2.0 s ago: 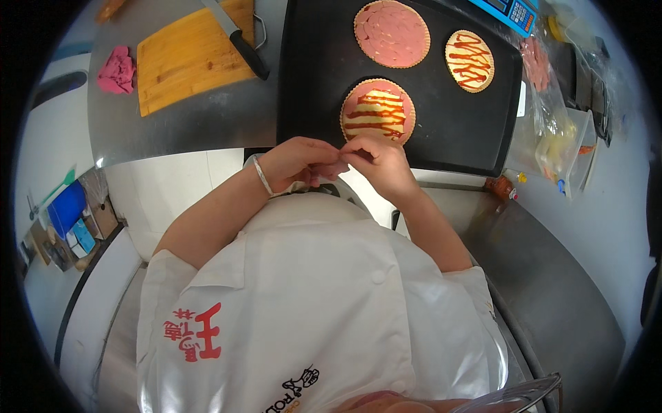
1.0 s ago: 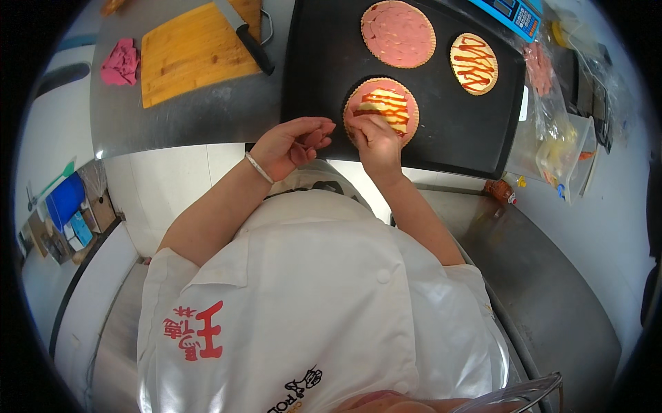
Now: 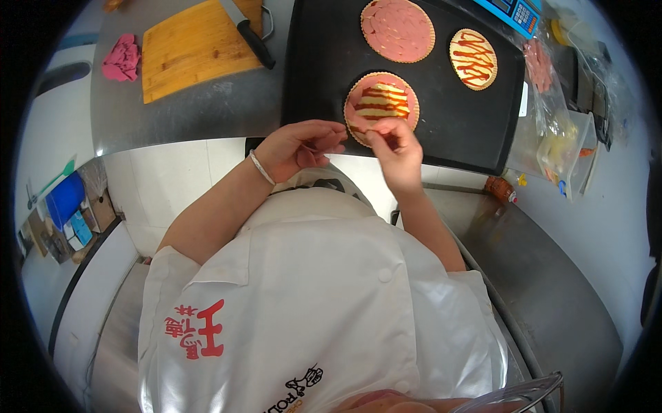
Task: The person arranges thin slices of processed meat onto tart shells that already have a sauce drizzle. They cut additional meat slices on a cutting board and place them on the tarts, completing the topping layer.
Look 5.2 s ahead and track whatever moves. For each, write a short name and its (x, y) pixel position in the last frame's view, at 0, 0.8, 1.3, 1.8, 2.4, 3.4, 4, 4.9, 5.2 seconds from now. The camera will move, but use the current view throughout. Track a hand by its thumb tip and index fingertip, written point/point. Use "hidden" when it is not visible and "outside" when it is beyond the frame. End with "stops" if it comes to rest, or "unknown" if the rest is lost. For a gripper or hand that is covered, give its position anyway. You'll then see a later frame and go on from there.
handful of pink meat slices: (313, 151) (302, 139) (298, 137) (312, 145) (312, 135) (320, 139) (320, 145) (321, 141) (326, 138)
pink meat slice: hidden hidden hidden hidden hidden hidden (383, 115) (383, 133) hidden
left hand: (325, 125)/(339, 127) (308, 116)/(322, 119) (303, 116)/(317, 117) (315, 120)/(334, 128) (316, 112)/(332, 115) (322, 113)/(342, 121) (334, 120)/(350, 125) (326, 115)/(347, 119) (326, 113)/(348, 118)
right hand: (368, 132)/(372, 129) (361, 134)/(362, 128) (367, 124)/(367, 116) (348, 135)/(351, 123) (384, 140)/(384, 134) (360, 140)/(365, 131) (392, 123)/(388, 118) (388, 132)/(392, 131) (354, 149)/(362, 137)

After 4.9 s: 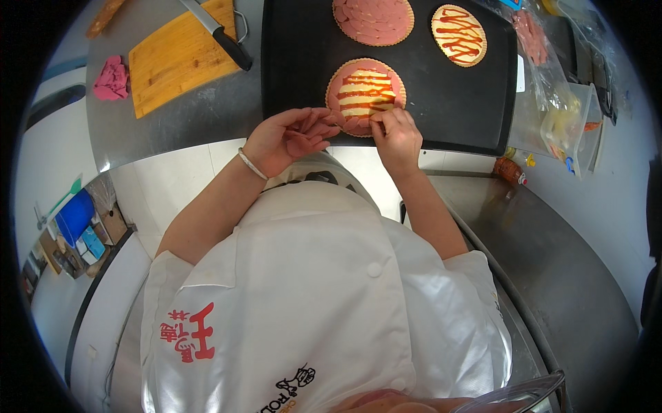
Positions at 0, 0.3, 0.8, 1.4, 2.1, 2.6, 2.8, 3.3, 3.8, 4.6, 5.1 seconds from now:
handful of pink meat slices: (304, 135) (308, 132) (312, 129) (307, 127) (309, 124) (316, 131) (313, 130) (310, 130) (311, 133) (322, 138) (317, 142)
pink meat slice: hidden hidden (354, 114) (384, 118) (384, 118) (384, 118) (384, 118) (384, 118) hidden hidden hidden
pink meat slice: hidden hidden hidden hidden hidden hidden hidden hidden hidden (363, 107) (385, 82)
left hand: (307, 108)/(328, 110) (306, 107)/(330, 109) (309, 107)/(330, 110) (306, 104)/(328, 107) (303, 101)/(330, 104) (306, 105)/(335, 108) (304, 107)/(335, 111) (302, 104)/(330, 107) (307, 102)/(338, 117) (319, 113)/(342, 119) (325, 122)/(339, 121)
right hand: (376, 120)/(379, 118) (338, 140)/(343, 126) (365, 120)/(366, 117) (393, 117)/(395, 110) (321, 139)/(323, 129) (407, 101)/(402, 93) (406, 103)/(400, 92) (394, 95)/(391, 83) (344, 124)/(341, 111) (373, 111)/(377, 108) (392, 84)/(396, 84)

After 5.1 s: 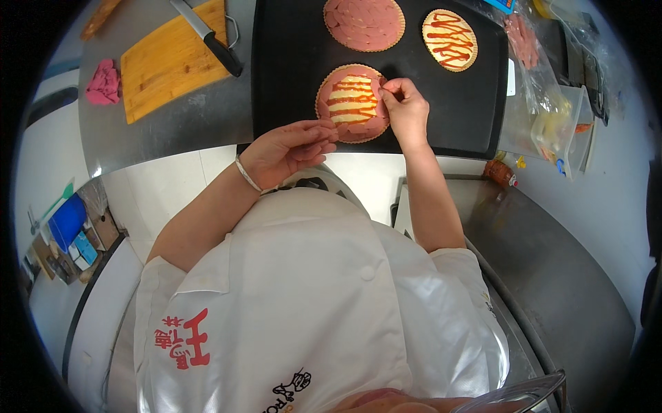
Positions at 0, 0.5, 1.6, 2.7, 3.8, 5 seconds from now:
left hand: (316, 129)/(329, 128) (303, 115)/(330, 120) (308, 125)/(321, 121) (311, 120)/(318, 125) (312, 125)/(316, 130) (314, 134)/(314, 133)
right hand: (383, 90)/(388, 90) (380, 90)/(384, 88) (373, 81)/(374, 79) (355, 103)/(355, 100) (329, 131)/(326, 126) (326, 140)/(325, 136)

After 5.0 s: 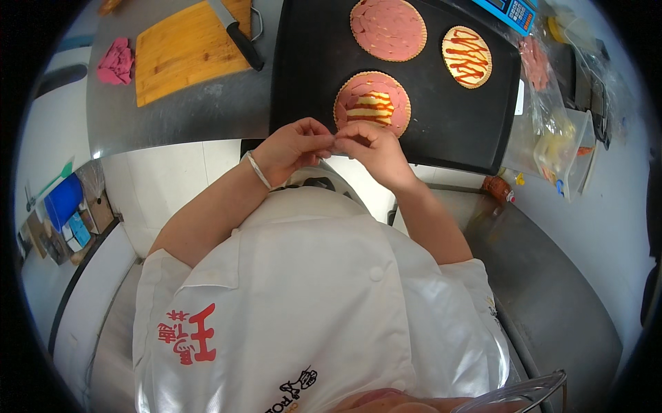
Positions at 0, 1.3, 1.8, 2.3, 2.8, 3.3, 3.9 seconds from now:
handful of pink meat slices: (313, 153) (311, 140) (308, 132) (307, 134) (316, 133) (329, 154) (332, 150)
pink meat slice: hidden hidden hidden hidden hidden (342, 148) (371, 132)
left hand: (330, 136)/(329, 135) (319, 124)/(320, 118) (312, 118)/(313, 111) (312, 118)/(314, 111) (322, 124)/(325, 115) (339, 147)/(342, 141) (334, 145)/(333, 133)
right hand: (341, 143)/(340, 139) (353, 120)/(358, 116) (369, 133)/(367, 129) (366, 124)/(369, 121) (368, 121)/(373, 120) (345, 154)/(346, 149) (379, 130)/(380, 128)

